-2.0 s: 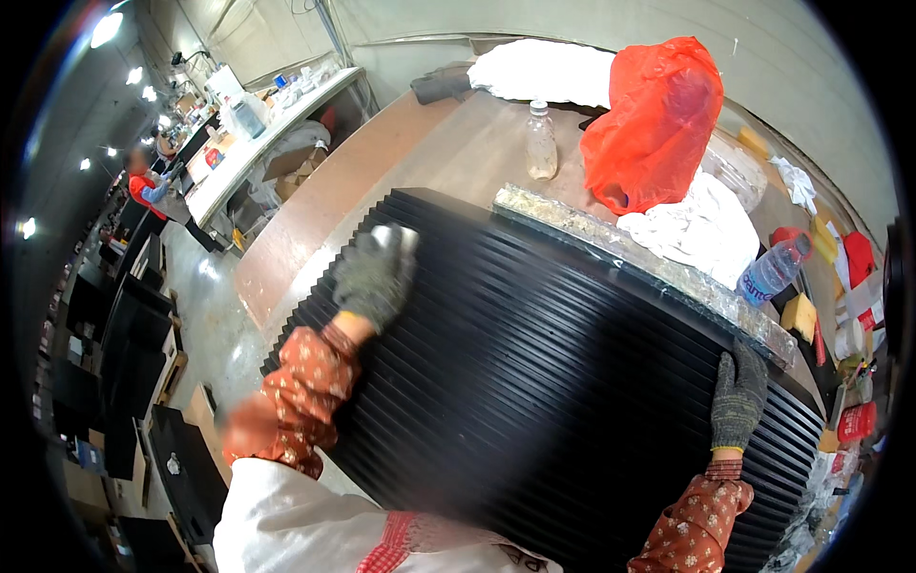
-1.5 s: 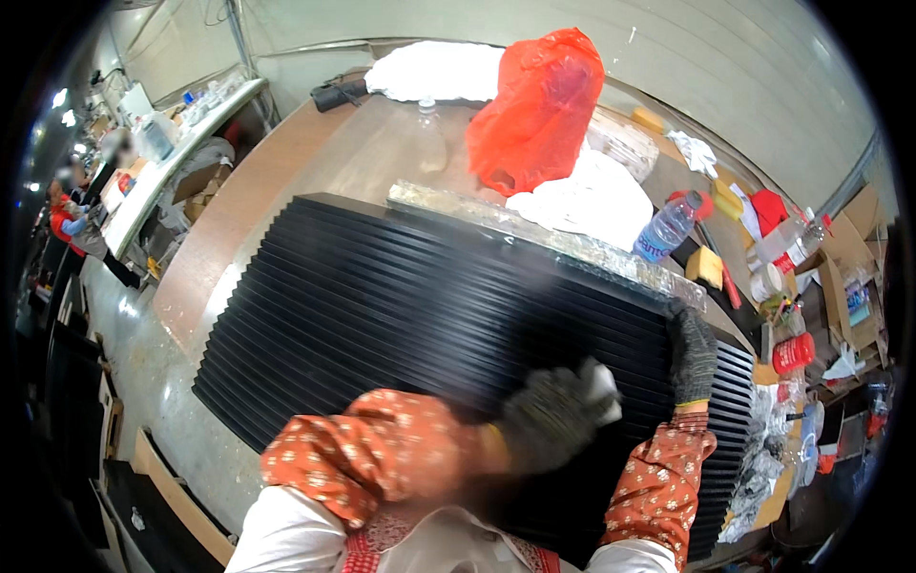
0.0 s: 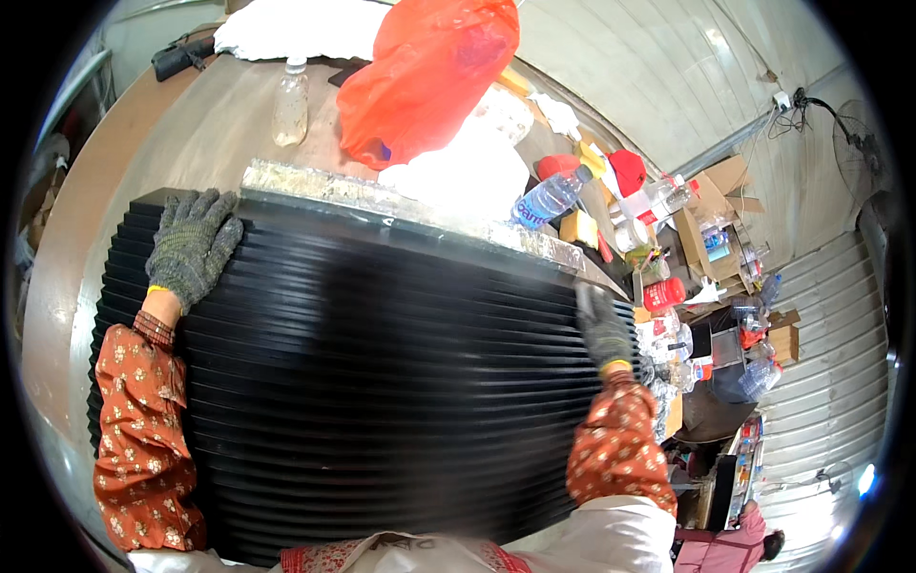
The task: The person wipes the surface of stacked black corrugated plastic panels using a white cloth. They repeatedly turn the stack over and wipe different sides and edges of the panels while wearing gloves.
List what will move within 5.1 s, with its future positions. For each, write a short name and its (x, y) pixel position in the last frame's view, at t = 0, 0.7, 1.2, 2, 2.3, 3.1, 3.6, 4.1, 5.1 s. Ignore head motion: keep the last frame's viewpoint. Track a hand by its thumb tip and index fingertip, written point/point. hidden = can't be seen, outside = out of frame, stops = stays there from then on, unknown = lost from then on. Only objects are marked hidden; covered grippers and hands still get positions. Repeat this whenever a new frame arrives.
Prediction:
small white wiping cloth: (587, 297) (313, 248) (575, 301) (424, 289) (618, 324) (518, 329) (426, 337) (532, 352) (357, 362)
left hand: (232, 229)/(225, 200) (232, 230)/(226, 201) (230, 227)/(225, 201) (224, 229)/(221, 200) (230, 227)/(226, 200) (232, 230)/(228, 198) (237, 228)/(231, 198) (237, 233)/(232, 197) (230, 526)/(243, 501)
right hand: (572, 313)/(575, 286) (309, 283)/(307, 252) (569, 313)/(575, 294) (418, 317)/(417, 294) (609, 328)/(621, 317) (505, 352)/(504, 322) (414, 372)/(414, 331) (517, 373)/(518, 344) (361, 405)/(339, 369)

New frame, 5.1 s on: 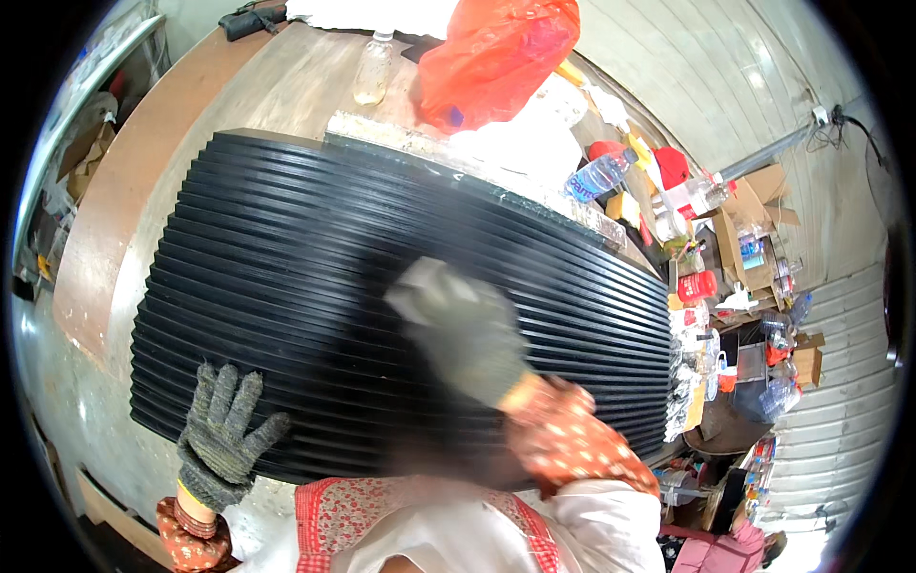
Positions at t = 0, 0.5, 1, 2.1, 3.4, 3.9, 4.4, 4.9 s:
small white wiping cloth: (419, 289) (557, 340) (373, 311) (365, 338) (662, 284) (546, 242) (666, 300) (616, 279)
left hand: (255, 446)/(277, 419) (255, 444)/(275, 417) (255, 436)/(274, 414) (241, 432)/(266, 408) (428, 201)/(425, 174) (431, 199)/(431, 171) (425, 200)/(422, 170) (415, 197)/(412, 168)
right hand: (416, 331)/(402, 294) (550, 359)/(553, 328) (381, 353)/(366, 318) (374, 383)/(361, 351) (652, 291)/(658, 279) (548, 262)/(550, 252) (652, 300)/(658, 296) (610, 292)/(607, 283)

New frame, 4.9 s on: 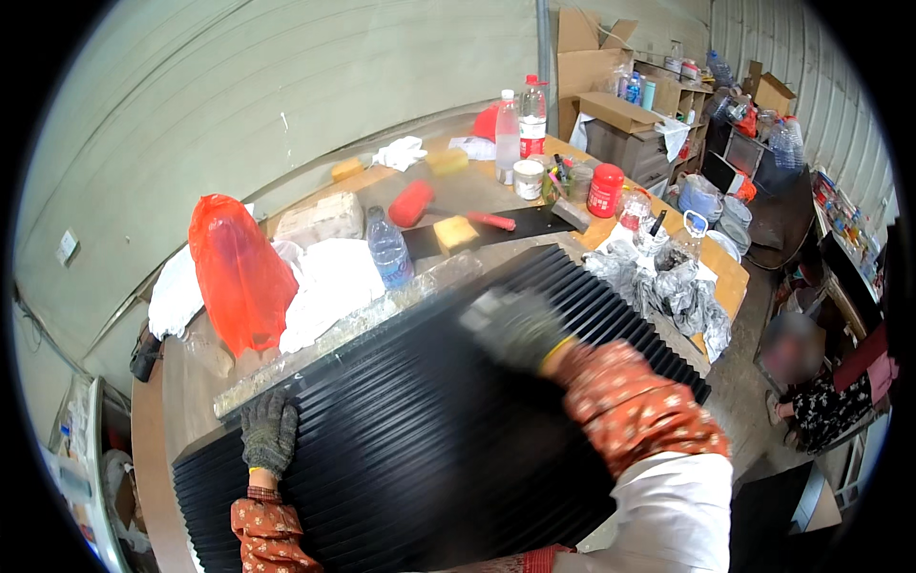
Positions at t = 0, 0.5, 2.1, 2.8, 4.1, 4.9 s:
small white wiping cloth: (484, 311) (438, 366) (489, 370) (546, 346) (597, 345) (587, 382)
right hand: (488, 329)/(482, 322) (449, 381)/(446, 371) (483, 395)/(480, 374) (546, 365)/(548, 347) (594, 370)/(586, 345) (581, 409)/(570, 381)

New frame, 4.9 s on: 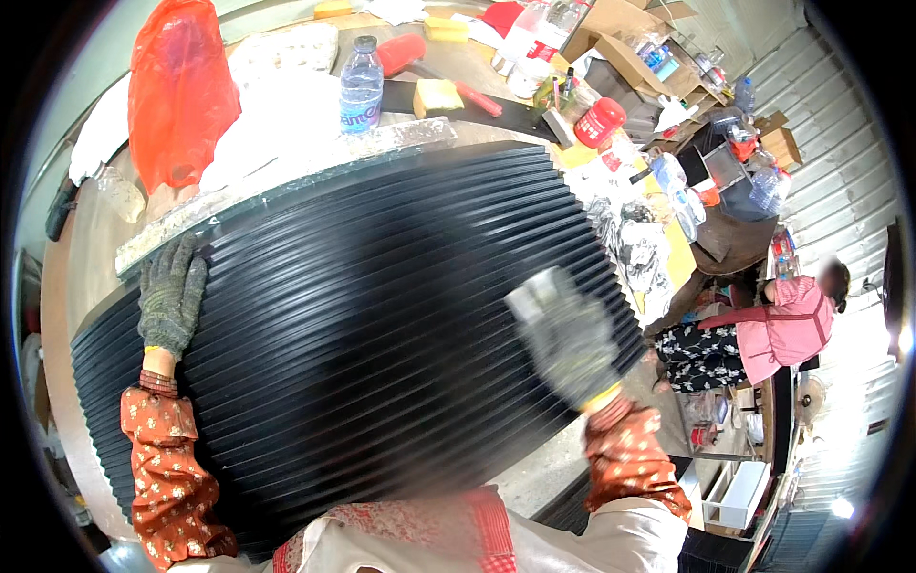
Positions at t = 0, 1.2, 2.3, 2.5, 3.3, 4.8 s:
small white wiping cloth: (534, 298) (597, 263) (443, 371) (528, 319) (568, 307) (545, 299)
left hand: (196, 271)/(185, 241) (284, 535)/(274, 508) (286, 536)/(280, 511) (287, 541)/(284, 516) (277, 538)/(283, 513) (281, 535)/(279, 511)
right hand: (521, 325)/(516, 291) (591, 278)/(597, 252) (443, 407)/(435, 365) (522, 351)/(514, 322) (557, 328)/(565, 297) (535, 321)/(548, 287)

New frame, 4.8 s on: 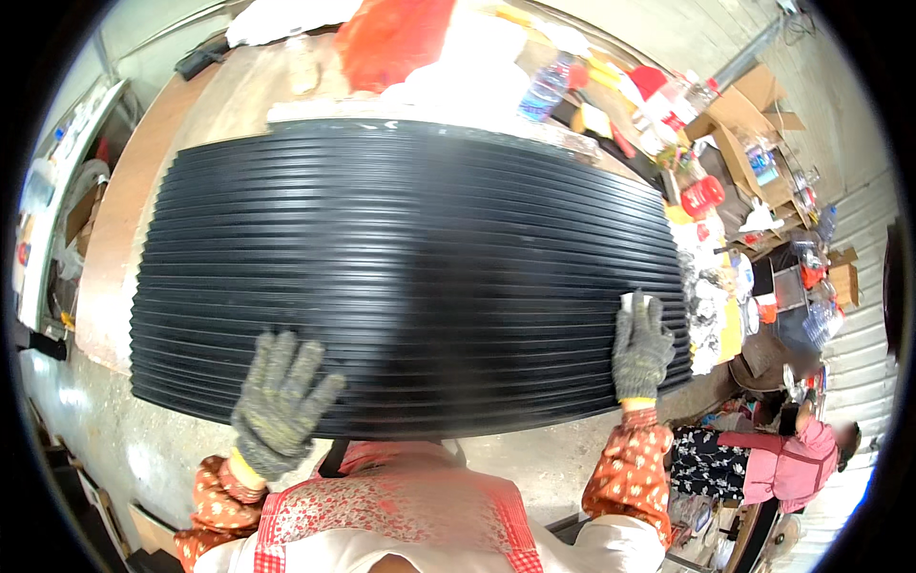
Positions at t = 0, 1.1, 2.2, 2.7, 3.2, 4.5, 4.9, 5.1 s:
small white wiping cloth: (634, 304) (415, 287) (223, 298) (516, 261) (349, 247) (479, 244) (476, 214) (282, 218)
left hand: (312, 412)/(337, 379) (276, 420)/(258, 379) (274, 408)/(262, 373) (268, 413)/(254, 371) (272, 416)/(256, 371) (189, 393)/(131, 355) (183, 399)/(152, 347) (180, 392)/(158, 345)
right hand: (622, 318)/(638, 296) (406, 323)/(395, 286) (234, 340)/(213, 317) (518, 291)/(504, 259) (355, 290)/(336, 265) (472, 266)/(481, 230) (465, 225)/(488, 200) (273, 240)/(276, 211)

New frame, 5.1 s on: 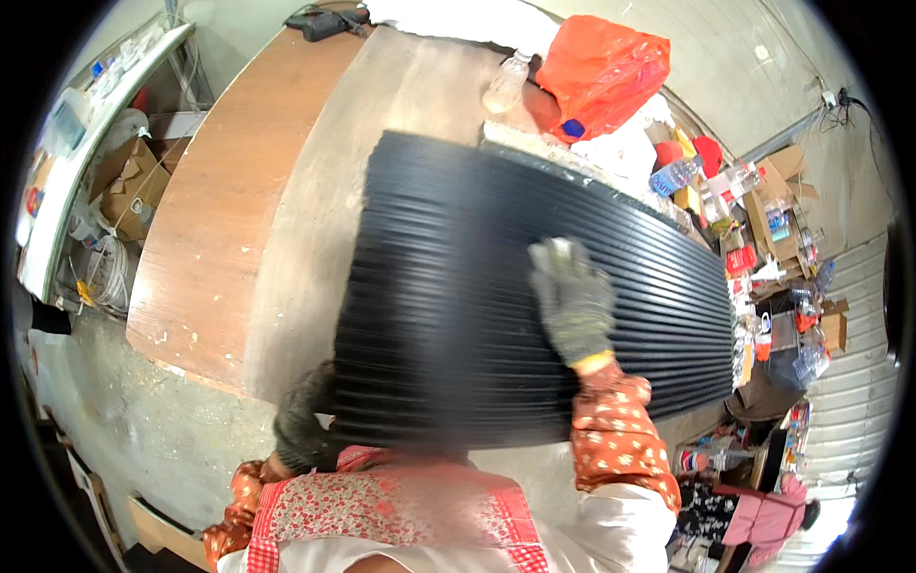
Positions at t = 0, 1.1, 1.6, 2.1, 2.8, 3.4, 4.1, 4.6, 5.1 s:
small white wiping cloth: (550, 256) (379, 304) (484, 303) (606, 348) (491, 345) (365, 334) (537, 346) (479, 348) (552, 353)
left hand: (359, 420)/(328, 365) (371, 400)/(351, 333) (362, 399)/(334, 330) (374, 404)/(340, 326) (367, 406)/(340, 329) (361, 414)/(332, 339) (342, 418)/(314, 348) (350, 422)/(329, 353) (364, 416)/(337, 343)
right hand: (536, 273)/(539, 247) (369, 347)/(359, 310) (460, 334)/(467, 305) (593, 361)/(604, 337) (478, 382)/(476, 348) (348, 368)/(346, 333) (527, 368)/(536, 332) (458, 379)/(464, 339) (528, 387)/(532, 354)

